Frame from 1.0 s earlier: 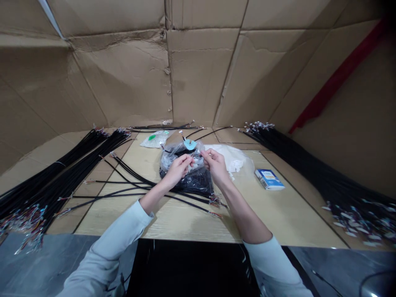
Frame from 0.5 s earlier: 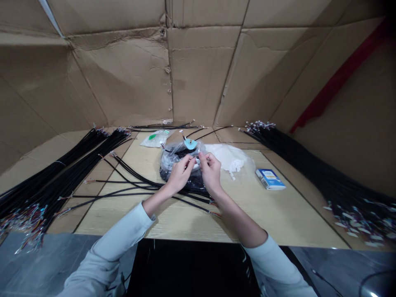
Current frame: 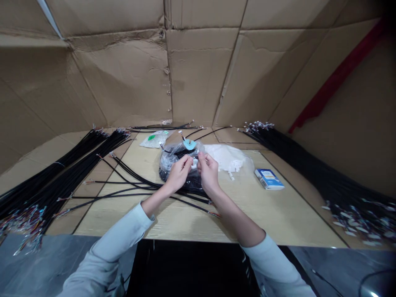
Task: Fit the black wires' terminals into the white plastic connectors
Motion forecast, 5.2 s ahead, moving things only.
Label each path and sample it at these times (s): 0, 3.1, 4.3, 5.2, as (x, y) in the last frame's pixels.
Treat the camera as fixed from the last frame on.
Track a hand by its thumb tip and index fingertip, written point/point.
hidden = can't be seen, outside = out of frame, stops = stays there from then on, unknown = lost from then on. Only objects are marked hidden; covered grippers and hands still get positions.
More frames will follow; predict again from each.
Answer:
right hand: (200, 152)/(201, 163) (196, 153)/(198, 162) (192, 156)/(196, 163) (196, 154)/(203, 164)

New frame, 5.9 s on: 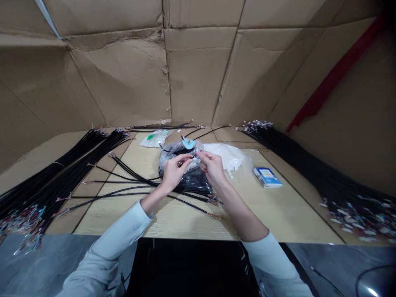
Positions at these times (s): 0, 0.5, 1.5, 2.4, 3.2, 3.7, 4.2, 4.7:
left hand: (192, 160)/(193, 157) (191, 158)/(190, 158) (194, 160)/(188, 160) (192, 163)/(186, 165) (191, 162)/(181, 159) (191, 164)/(188, 164) (187, 166)/(188, 165) (192, 161)/(192, 163)
right hand: (197, 153)/(196, 155) (193, 156)/(189, 157) stops

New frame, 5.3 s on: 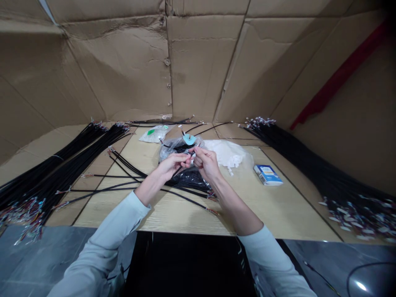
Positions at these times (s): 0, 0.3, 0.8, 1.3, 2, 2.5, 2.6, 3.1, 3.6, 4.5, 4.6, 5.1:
black cable with wire terminals: (142, 178) (142, 178) (144, 177) (143, 177) (143, 176) (145, 176) (145, 177) (144, 175) (145, 176) (147, 170) (148, 169) (147, 175)
left hand: (191, 159)/(190, 160) (193, 158)/(192, 160) (189, 158)/(190, 156) (193, 157)/(191, 160) (193, 154)/(190, 159) (193, 156)/(194, 162) (193, 156)/(194, 162) (192, 157)/(193, 164) (195, 158)/(194, 161) (192, 155)/(191, 139) (192, 155)/(192, 139) (190, 151)/(188, 146)
right hand: (195, 148)/(190, 152) (195, 147)/(191, 153) (195, 147)/(191, 153) (195, 148)/(190, 153) (197, 147)/(193, 147) (198, 147)/(203, 155) (198, 148)/(201, 154) (196, 150)/(201, 158) (196, 149)/(200, 157) (197, 149)/(196, 153) (196, 149)/(196, 154) (202, 145)/(199, 151)

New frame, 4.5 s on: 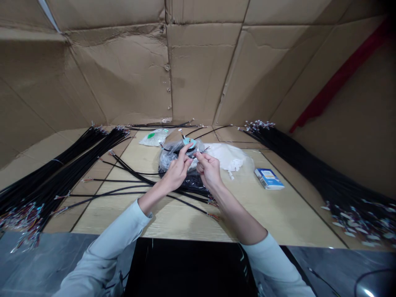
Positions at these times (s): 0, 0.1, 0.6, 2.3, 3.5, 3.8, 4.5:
black cable with wire terminals: (147, 174) (147, 174) (147, 180) (142, 183) (144, 186) stops
right hand: (197, 153)/(196, 157) (196, 153)/(196, 158) (202, 149)/(199, 155) (188, 150)/(187, 148) (189, 154)/(194, 154) stops

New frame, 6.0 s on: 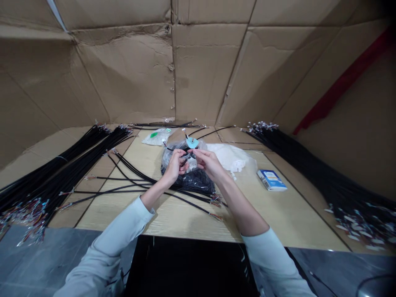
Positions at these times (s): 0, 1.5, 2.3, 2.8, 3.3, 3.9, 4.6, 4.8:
black cable with wire terminals: (147, 184) (148, 181) (149, 177) (150, 176) (153, 174) stops
left hand: (183, 153)/(184, 153) (196, 159)/(192, 168) (199, 160)/(195, 166) (197, 164)/(196, 162) (196, 159)/(192, 168) (195, 157)/(188, 167) (196, 161)/(194, 167) (196, 161)/(194, 168)
right hand: (194, 150)/(189, 153) (198, 149)/(194, 152) (202, 145)/(199, 147) (205, 144)/(202, 148) (203, 145)/(199, 146) (194, 151)/(190, 154) (209, 143)/(205, 146) (209, 143)/(205, 146)

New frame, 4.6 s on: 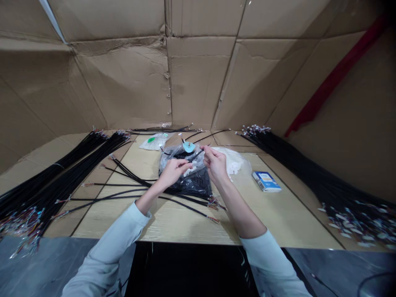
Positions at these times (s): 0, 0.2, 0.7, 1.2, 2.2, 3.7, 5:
black cable with wire terminals: (151, 180) (151, 180) (151, 181) (151, 179) (148, 182) (142, 182) (141, 183)
left hand: (193, 164)/(191, 171) (192, 165)/(191, 172) (194, 165)/(192, 172) (194, 162)/(195, 159) (192, 161)/(192, 168) (178, 149)/(179, 147) (192, 167)/(191, 171)
right hand: (204, 147)/(201, 149) (204, 147)/(200, 150) (205, 148)/(201, 151) (204, 146)/(200, 151) (199, 150)/(194, 154) (188, 148)/(183, 147) (195, 157)/(187, 158)

